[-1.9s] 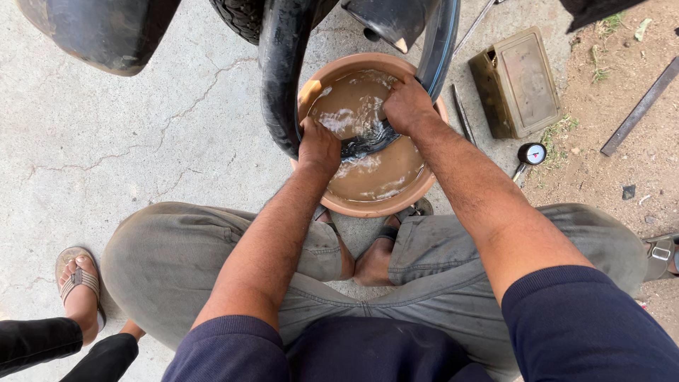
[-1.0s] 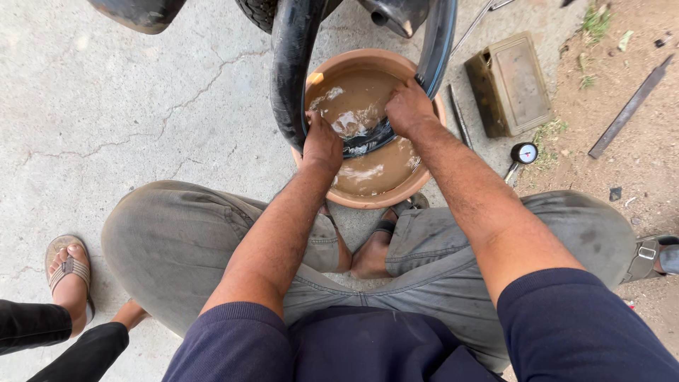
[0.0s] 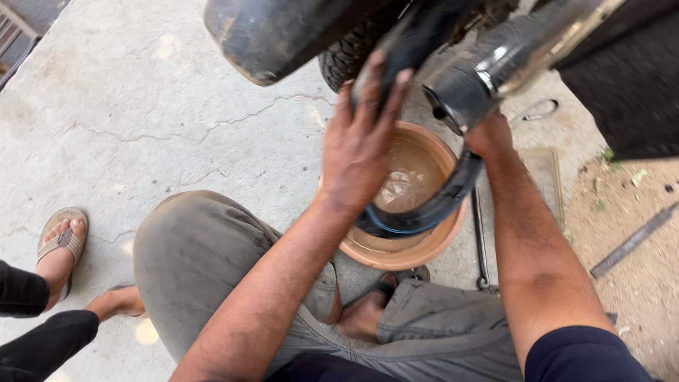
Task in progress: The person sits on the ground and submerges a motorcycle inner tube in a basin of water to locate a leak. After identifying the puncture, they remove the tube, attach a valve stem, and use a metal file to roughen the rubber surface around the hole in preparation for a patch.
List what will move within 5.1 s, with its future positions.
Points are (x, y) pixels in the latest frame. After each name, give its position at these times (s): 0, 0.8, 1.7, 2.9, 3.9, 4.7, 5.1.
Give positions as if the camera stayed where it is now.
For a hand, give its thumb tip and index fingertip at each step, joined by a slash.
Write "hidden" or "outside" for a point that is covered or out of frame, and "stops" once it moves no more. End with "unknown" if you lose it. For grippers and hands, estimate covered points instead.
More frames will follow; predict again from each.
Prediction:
black rubber inner tube: (419, 218) (404, 214) (389, 209) (384, 194) (399, 221) (425, 205) (395, 221)
right hand: (461, 124)/(475, 99) (458, 218)/(466, 201) (429, 216)/(437, 187) (421, 195)/(422, 184) (463, 140)/(486, 101) (457, 238)/(461, 225) (446, 220)/(455, 216)

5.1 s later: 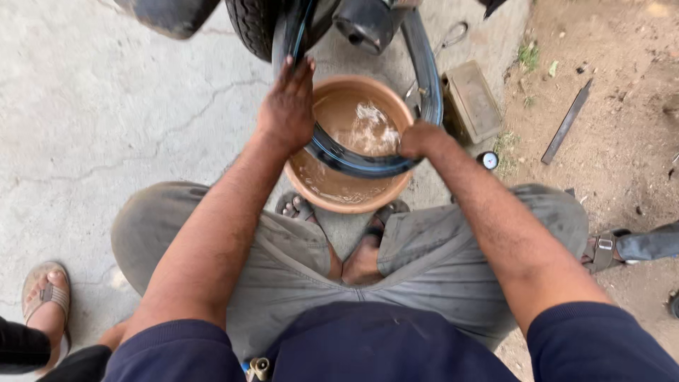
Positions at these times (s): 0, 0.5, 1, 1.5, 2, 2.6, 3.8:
black rubber inner tube: (359, 164) (352, 163) (345, 158) (343, 154) (343, 160) (344, 168) (349, 173)
left hand: (314, 107)/(311, 70) (306, 139)/(295, 128) (313, 132)/(304, 123) (314, 134)/(306, 122) (312, 142)/(305, 128) (286, 135)/(271, 96) (312, 119)/(306, 87)
right hand: (403, 153)/(411, 150) (390, 161)/(395, 145) (377, 157)/(378, 142) (375, 148)/(376, 142) (377, 154)/(377, 146) (367, 157)/(377, 143) (388, 159)/(399, 147)

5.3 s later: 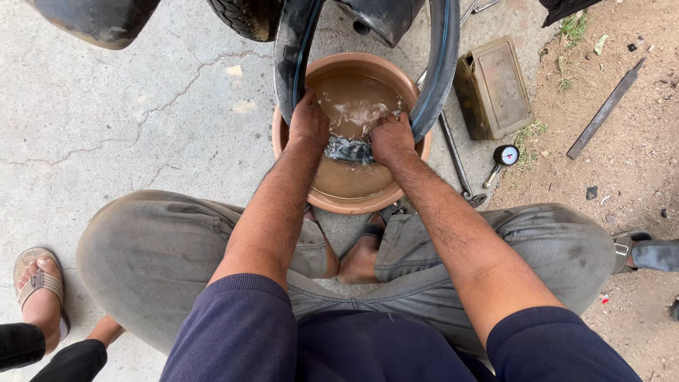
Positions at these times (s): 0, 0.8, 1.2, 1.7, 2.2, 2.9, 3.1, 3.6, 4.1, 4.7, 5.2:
black rubber inner tube: (350, 150) (354, 166) (360, 165) (382, 159) (350, 172) (356, 150) (356, 147) (354, 142) (354, 148) (353, 176) (337, 199)
left hand: (319, 131)/(311, 118) (313, 140)/(314, 105) (298, 123)/(271, 83) (309, 67)/outside (308, 82)/(305, 34) (316, 125)/(306, 118) (321, 122)/(310, 116) (324, 124)/(313, 113) (324, 126)/(314, 113) (299, 127)/(273, 86) (317, 19)/outside
right hand: (383, 146)/(381, 143) (385, 167)/(376, 160) (387, 105)/(393, 80) (428, 116)/(426, 94) (401, 156)/(407, 156) (390, 150)/(398, 130) (386, 152)/(395, 131) (389, 137)/(391, 132) (387, 141)/(390, 133) (385, 176)/(389, 155) (351, 196)/(350, 178)

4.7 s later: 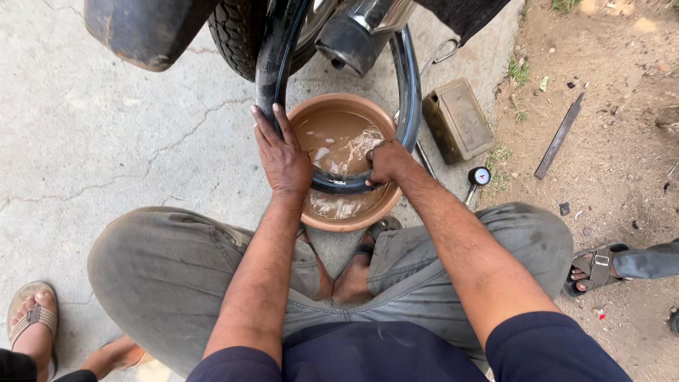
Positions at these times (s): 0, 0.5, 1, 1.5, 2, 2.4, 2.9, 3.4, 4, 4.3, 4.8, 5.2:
black rubber inner tube: (342, 184) (327, 196) (305, 206) (344, 181) (346, 169) (345, 164) (344, 164) (343, 167) (341, 196) (336, 198) (348, 174) (347, 168)
left hand: (294, 141)/(272, 104) (307, 50)/outside (293, 63)/(304, 5) (302, 177)/(295, 134) (307, 148)/(299, 131) (314, 146)/(304, 134) (310, 151)/(305, 135) (311, 148)/(304, 132) (299, 154)/(294, 118) (319, 186)/(302, 181) (315, 171)/(303, 163) (320, 172)/(307, 165)
right hand: (371, 185)/(373, 168) (340, 197)/(339, 185) (330, 184)/(326, 173) (376, 160)/(386, 156) (379, 171)/(387, 155) (378, 156)/(380, 150) (377, 158)/(379, 152) (378, 160)/(380, 154) (364, 197)/(366, 186) (346, 204)/(346, 185) (370, 153)/(373, 130) (367, 142)/(368, 127)

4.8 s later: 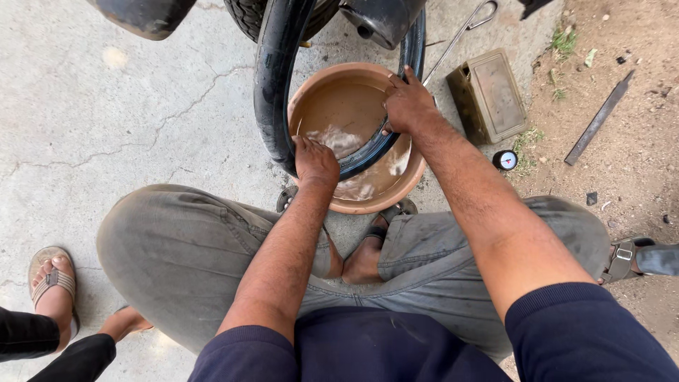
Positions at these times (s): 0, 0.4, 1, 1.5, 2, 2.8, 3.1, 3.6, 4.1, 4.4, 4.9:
black rubber inner tube: (363, 157) (362, 150) (361, 146) (359, 168) (341, 181) (380, 179) (386, 168) (383, 179) (382, 182) stops
olive plastic toolbox with hinged lid: (487, 98) (487, 98) (487, 98) (487, 98) (487, 98) (482, 104) (484, 109) (496, 108) (498, 113) (492, 118) (481, 135)
red and white packet: hidden hidden hidden hidden hidden hidden hidden (499, 110) (499, 110) (499, 110) (483, 126)
left hand: (328, 153)/(315, 143) (333, 153)/(319, 146) (330, 153)/(319, 145) (330, 161)/(321, 154) (317, 100)/(323, 73) (316, 93)/(324, 62) (318, 96)/(326, 65) (297, 104)/(308, 69) (300, 108)/(311, 72) (300, 105)/(309, 69) (300, 106)/(307, 68)
right hand: (387, 135)/(391, 109) (384, 122)/(386, 105) (381, 110)/(383, 101) (383, 145)/(380, 137) (382, 161)/(378, 157) (474, 114)/(484, 101) (473, 147)/(511, 109) (580, 87)/(582, 76) (466, 155)/(460, 133) (472, 167)/(451, 145) (467, 154)/(470, 146)

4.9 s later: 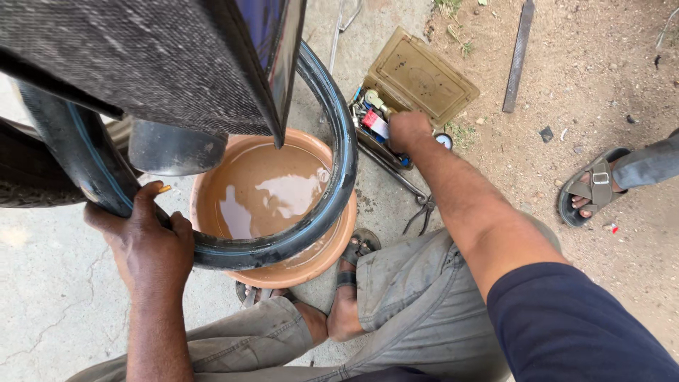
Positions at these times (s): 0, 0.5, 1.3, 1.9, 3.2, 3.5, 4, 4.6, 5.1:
red and white packet: (377, 124) (405, 83) (409, 98) stops
wooden-handled patch roller: (380, 106) (380, 106) (380, 106) (380, 106) (387, 120) (412, 100) (419, 196) (389, 209) (389, 209)
left hand: (167, 223)/(153, 185) (167, 215)/(155, 179) (173, 214)/(153, 187) stops
right hand: (397, 138)/(397, 127) (411, 99)/(425, 81) (400, 141)/(377, 137) (387, 154)/(399, 141) (397, 142)/(408, 135) (414, 126)/(426, 116) (432, 202)/(437, 196) (408, 148)/(409, 145) (406, 144)/(410, 137)

